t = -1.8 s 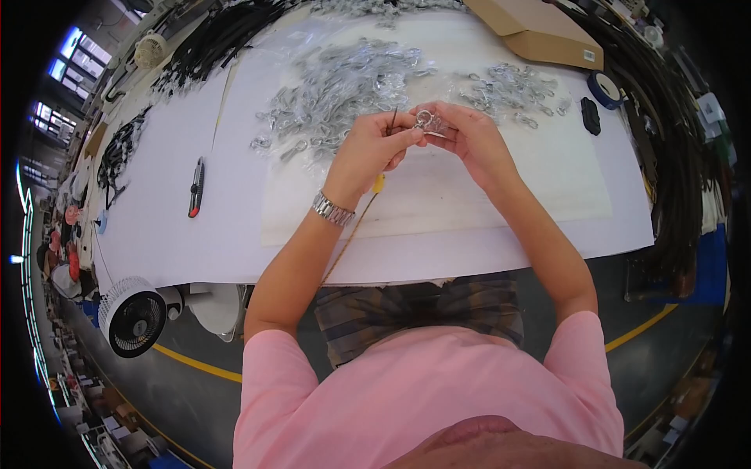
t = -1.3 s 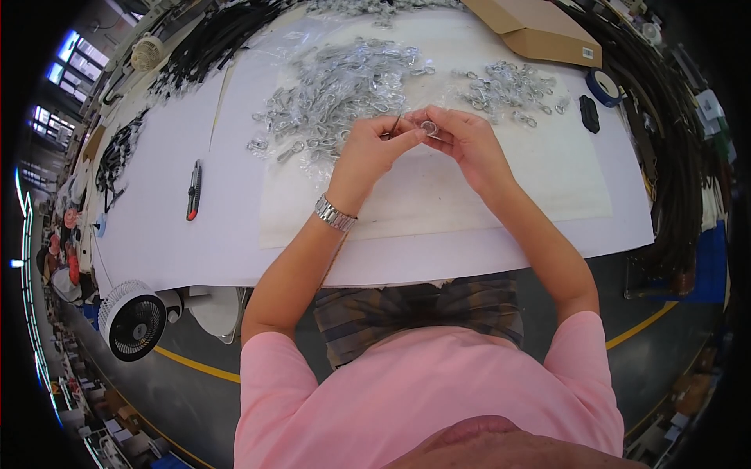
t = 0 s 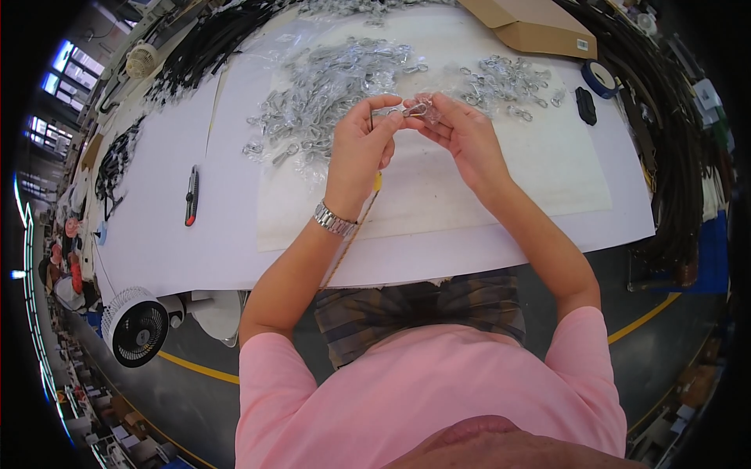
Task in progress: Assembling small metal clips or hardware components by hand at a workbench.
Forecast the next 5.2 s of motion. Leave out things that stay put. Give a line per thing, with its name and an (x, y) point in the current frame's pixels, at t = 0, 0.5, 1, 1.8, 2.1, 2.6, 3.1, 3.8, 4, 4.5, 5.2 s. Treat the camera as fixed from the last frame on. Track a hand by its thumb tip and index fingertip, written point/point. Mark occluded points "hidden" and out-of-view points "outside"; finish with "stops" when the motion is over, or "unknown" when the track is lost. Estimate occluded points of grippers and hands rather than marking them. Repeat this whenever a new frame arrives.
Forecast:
thin metal pick tool with yellow handle and cord: (372, 125) (387, 127) (378, 117) (376, 120) (344, 118) (364, 140) (360, 120) (356, 96) (357, 101) (373, 109) (377, 116)
silver snap hook with clear wrapper: (410, 111) (418, 116) (412, 120) (410, 126) (400, 127) (406, 125) (422, 102) hidden hidden hidden hidden
left hand: (401, 114)/(402, 103) (414, 120)/(414, 109) (398, 106)/(409, 106) (404, 115)/(408, 116) (357, 100)/(366, 97) (403, 127)/(420, 112) (396, 115)/(405, 111) (366, 94)/(378, 97) (368, 97)/(373, 107) (393, 108)/(393, 122) (399, 118)/(396, 132)
right hand: (445, 93)/(421, 98) (431, 100)/(405, 106) (424, 107)/(408, 126) (424, 124)/(408, 137) (410, 130)/(399, 141) (416, 122)/(408, 130) (428, 111)/(418, 122) (421, 132)/(423, 131) (420, 118)/(416, 123) (414, 113)/(413, 119) (423, 132)/(420, 146)

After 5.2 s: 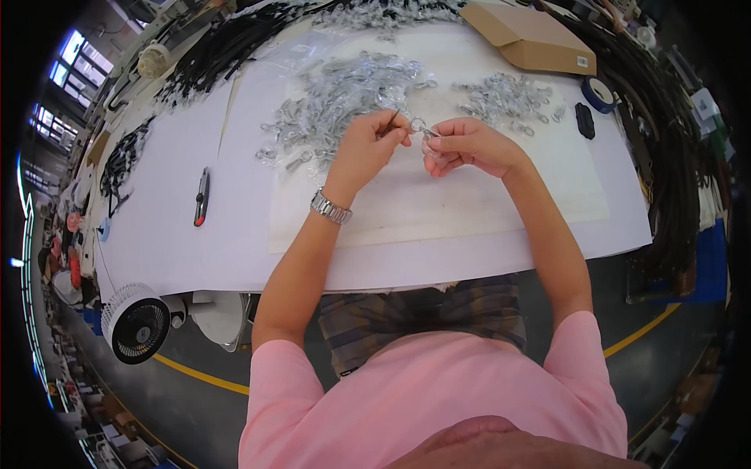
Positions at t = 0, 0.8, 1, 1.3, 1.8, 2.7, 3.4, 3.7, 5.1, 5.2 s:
thin metal pick tool with yellow handle and cord: (390, 123) (373, 113) (403, 134) (408, 139) (404, 138) (381, 130) (394, 128) (396, 127) (376, 105) (396, 107)
silver snap hook with clear wrapper: (425, 129) (445, 130) (435, 125) (434, 131) (432, 134) (414, 125) (419, 121) (431, 121) (415, 118) (411, 118)
left hand: (410, 126)/(407, 140) (401, 112)/(400, 116) (423, 127)/(422, 134) (429, 130)/(431, 147) (428, 137)/(432, 143) (410, 122)/(413, 124) (417, 121)/(412, 108) (416, 118)/(423, 113) (379, 107)/(391, 103) (395, 115)/(408, 107)
right hand: (432, 140)/(429, 153) (435, 115)/(424, 127) (442, 102)/(422, 108) (440, 103)/(414, 110) (440, 108)/(420, 114) (449, 105)/(432, 107) (432, 110)/(412, 114) (435, 106)/(413, 120) (427, 120)/(416, 133) (427, 119)/(417, 132)

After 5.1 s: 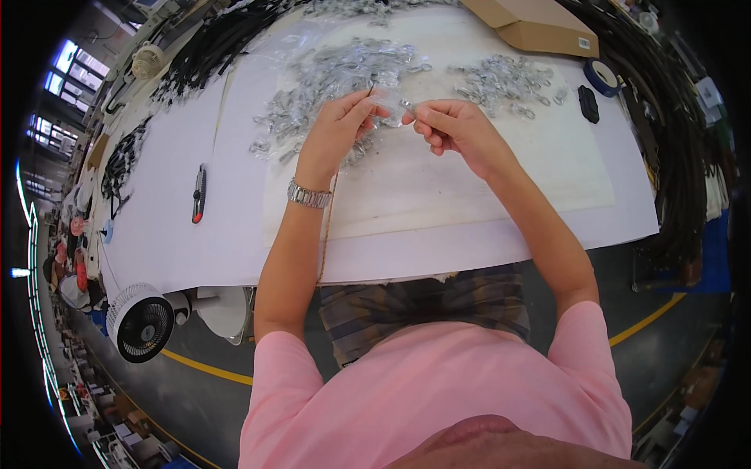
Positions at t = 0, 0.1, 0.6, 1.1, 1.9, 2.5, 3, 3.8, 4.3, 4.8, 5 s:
thin metal pick tool with yellow handle and cord: (366, 96) (386, 97) (391, 114) (381, 103) (382, 109) (375, 117) (390, 123) (377, 118) (366, 114) (360, 115) (360, 114)
silver snap hook with clear wrapper: hidden hidden hidden (424, 64) (413, 132) (412, 108) (423, 115) (410, 113) (410, 114) (404, 107) (403, 108)
left hand: (369, 98)/(382, 93) (385, 106)/(399, 96) (403, 113)/(415, 104) (390, 105)/(400, 110) (403, 112)/(396, 128) (405, 112)/(409, 122) (420, 123)/(428, 133) (411, 118)/(415, 121) (402, 109)/(410, 110) (395, 106)/(400, 105) (396, 106)/(401, 106)
right hand: (419, 109)/(408, 123) (419, 108)/(410, 123) (416, 113)/(407, 128) (429, 68)/(429, 62) (409, 119)/(411, 134) (425, 99)/(425, 100) (439, 81)/(433, 85) (437, 90)/(416, 97) (442, 89)/(422, 96) stops

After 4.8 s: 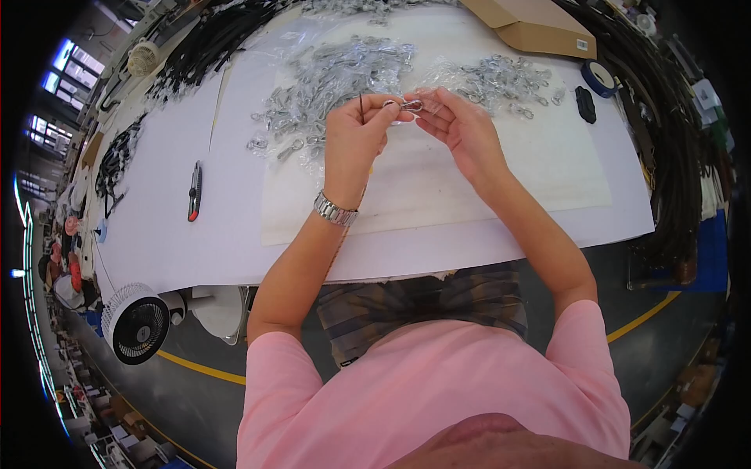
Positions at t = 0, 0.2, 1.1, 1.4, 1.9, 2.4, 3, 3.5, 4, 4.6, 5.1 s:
thin metal pick tool with yellow handle and cord: (361, 113) (361, 111) (372, 115) (370, 111) (360, 101) (358, 105) (373, 114) (339, 99) (365, 130) (359, 107) (355, 90)
silver snap hook with clear wrapper: (405, 106) (405, 106) (416, 104) (419, 104) (408, 121) (409, 111) (408, 121) (395, 118) (403, 119) (405, 114) hidden
left hand: (397, 104)/(402, 103) (398, 104)/(402, 104) (407, 105)/(404, 117) (409, 107)/(406, 114) (391, 95)/(388, 100) (392, 105)/(395, 111) (407, 116)/(403, 116) (371, 92)/(376, 101) (401, 122)/(420, 112) (404, 115)/(411, 105) (364, 88)/(378, 92)
right hand: (444, 88)/(421, 93) (446, 86)/(423, 93) (429, 95)/(407, 104) (427, 90)/(399, 103) (410, 110)/(390, 129) (414, 110)/(409, 127) (407, 128)/(404, 133) (413, 124)/(417, 129) (416, 121)/(418, 132) (417, 121)/(418, 132) (400, 111)/(406, 99)

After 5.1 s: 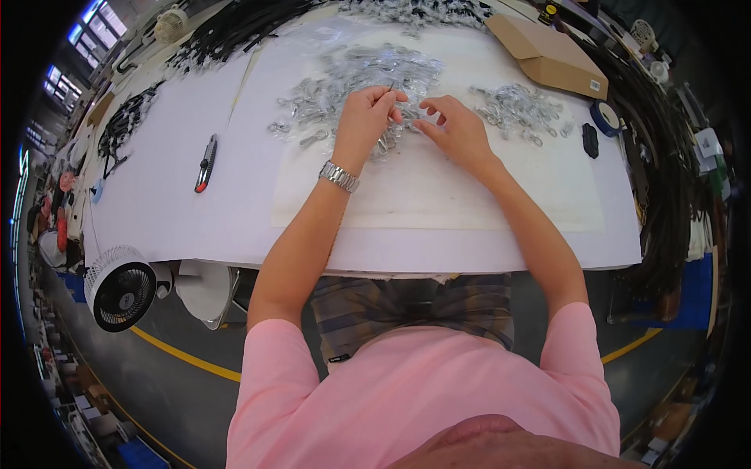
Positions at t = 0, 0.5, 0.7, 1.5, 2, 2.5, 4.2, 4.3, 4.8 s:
thin metal pick tool with yellow handle and cord: (387, 93) (413, 108) (407, 108) (414, 115) (415, 119) (417, 124) (403, 123) (402, 122) (401, 113)
silver snap hook with clear wrapper: (414, 116) (437, 121) (434, 130) (429, 137) (451, 126) (441, 125) (440, 120) (440, 120) (441, 111)
left hand: (397, 92)/(407, 99) (425, 106)/(420, 112) (427, 115)/(418, 127) (428, 116)/(421, 124) (424, 116)/(424, 112) (439, 130)/(439, 138) (430, 119)/(428, 124) (432, 122)/(425, 128) (434, 112)/(426, 123)
right hand: (424, 120)/(430, 110) (439, 124)/(439, 135) (439, 129)/(440, 141) (435, 140)/(427, 152) (457, 106)/(441, 115) (457, 101)/(429, 107) (462, 108)/(440, 112) (463, 106)/(440, 111) (460, 97)/(430, 101)

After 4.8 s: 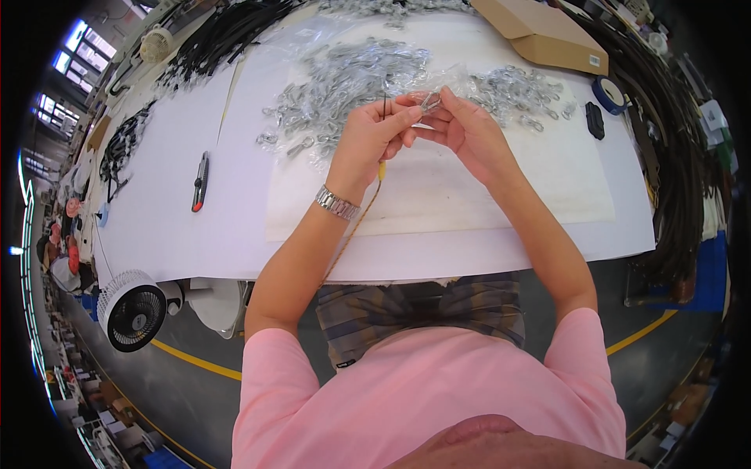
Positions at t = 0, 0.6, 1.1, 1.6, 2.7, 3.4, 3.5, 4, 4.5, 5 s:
thin metal pick tool with yellow handle and cord: (384, 113) (362, 96) (387, 107) (357, 99) (383, 89) (392, 107) (390, 109) (378, 96) (403, 113) (413, 114)
silver snap hook with clear wrapper: (427, 104) (435, 106) (415, 117) (410, 121) (471, 80) hidden hidden hidden hidden hidden
silver snap hook with clear wrapper: hidden hidden hidden hidden hidden (422, 117) (417, 119) (414, 110) (428, 116) (442, 113)
left hand: (418, 107)/(411, 120) (394, 92)/(401, 100) (416, 111)/(417, 113) (385, 105)/(390, 105) (389, 100)/(399, 101) (396, 105)/(395, 111) (408, 109)/(407, 121) (402, 105)/(399, 109) (424, 119)/(425, 123) (433, 120)/(439, 128)
right hand: (444, 89)/(413, 95) (441, 93)/(419, 110) (421, 113)/(410, 137) (423, 119)/(408, 135) (475, 78)/(460, 76) (432, 115)/(430, 118) (433, 111)/(428, 115) (423, 106)/(428, 94) (434, 101)/(432, 110) (460, 81)/(448, 85)

